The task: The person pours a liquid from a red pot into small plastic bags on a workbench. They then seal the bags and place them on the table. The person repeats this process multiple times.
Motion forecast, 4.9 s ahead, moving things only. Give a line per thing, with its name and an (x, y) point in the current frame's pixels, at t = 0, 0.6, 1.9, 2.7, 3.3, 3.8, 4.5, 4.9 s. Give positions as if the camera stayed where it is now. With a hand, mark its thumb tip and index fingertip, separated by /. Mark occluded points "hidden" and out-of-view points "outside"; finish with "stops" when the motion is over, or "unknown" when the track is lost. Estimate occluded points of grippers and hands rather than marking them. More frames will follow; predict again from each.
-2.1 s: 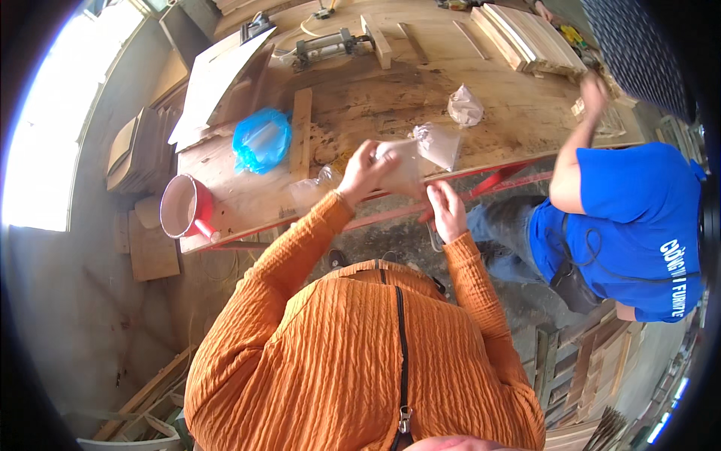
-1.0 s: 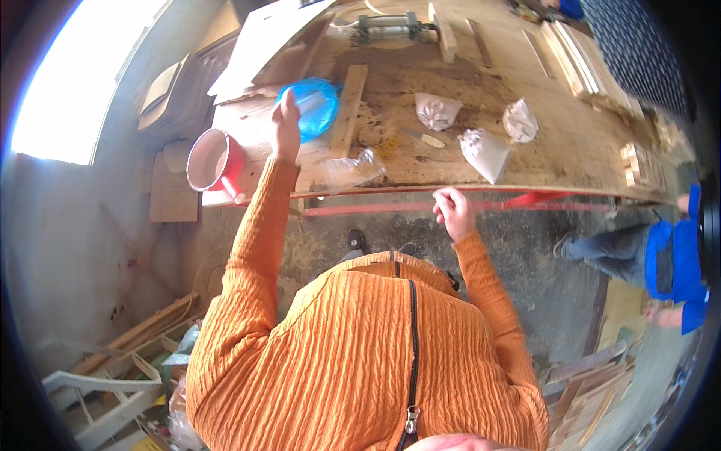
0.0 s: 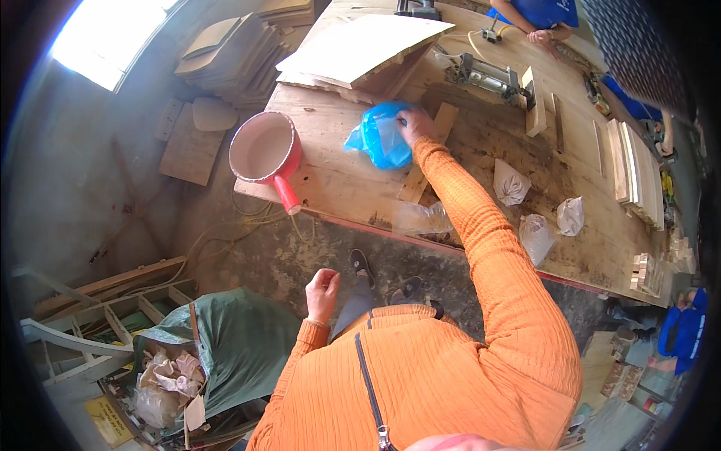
open clear plastic bag: (391, 135) (443, 147) (459, 298) (352, 299) (395, 313) (393, 282) (376, 271) (315, 285)
left hand: (338, 276)/(336, 276) (405, 185)/(411, 198) (453, 292)/(462, 272) (327, 294)/(331, 287) (379, 294)/(394, 302) (377, 267)/(389, 265) (389, 290)/(396, 284) (291, 276)/(300, 286)
right hand: (393, 121)/(396, 119) (485, 122)/(481, 132) (473, 285)/(472, 283) (361, 313)/(362, 310) (421, 294)/(406, 294) (432, 277)/(423, 275) (385, 279)/(376, 251) (339, 271)/(323, 268)

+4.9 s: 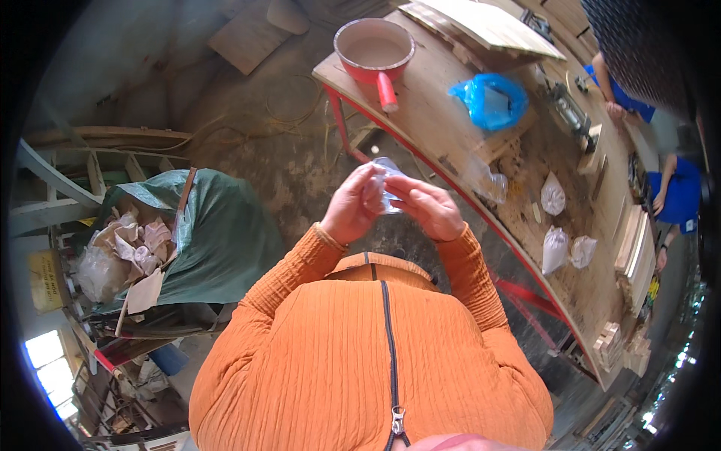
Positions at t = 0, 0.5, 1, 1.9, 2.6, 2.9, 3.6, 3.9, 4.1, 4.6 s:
open clear plastic bag: (386, 185) (281, 119) (285, 107) (292, 87) (296, 86) stops
red pot with handle: (374, 52) (385, 49) (345, 41) (307, 23) (306, 20) (308, 18) (308, 14) stops
left hand: (366, 162)/(372, 177) (261, 107)/(265, 108) (268, 96)/(271, 97) (277, 76)/(277, 77) (281, 76)/(285, 71) (284, 77)/(289, 71) stops
right hand: (420, 183)/(400, 173) (409, 80)/(386, 80) (361, 93)/(359, 88) (329, 81)/(329, 73) (332, 78)/(333, 71) (333, 78)/(334, 70) (334, 78)/(335, 66) stops

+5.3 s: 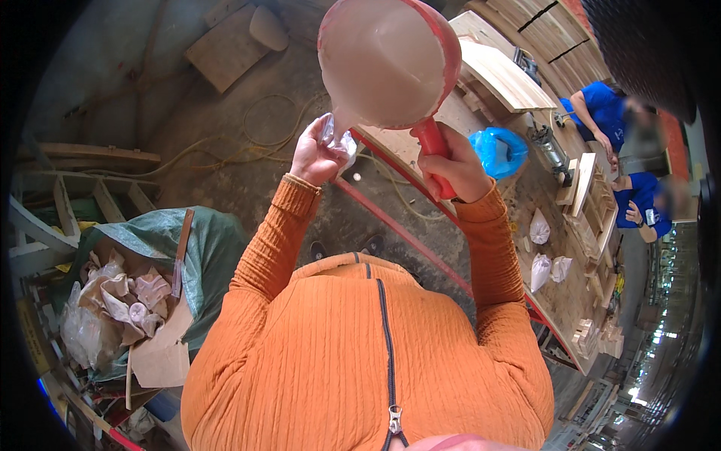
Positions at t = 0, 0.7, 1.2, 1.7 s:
open clear plastic bag: (338, 139) (334, 130) (332, 123) (341, 121)
red pot with handle: (389, 64) (385, 59) (383, 51) (392, 54)
left hand: (323, 119)/(336, 116) (320, 111)/(332, 107) (316, 106)/(327, 102) (324, 101)/(340, 96)
right hand: (425, 160)/(414, 137) (419, 154)/(410, 131) (418, 146)/(409, 125) (422, 149)/(414, 127)

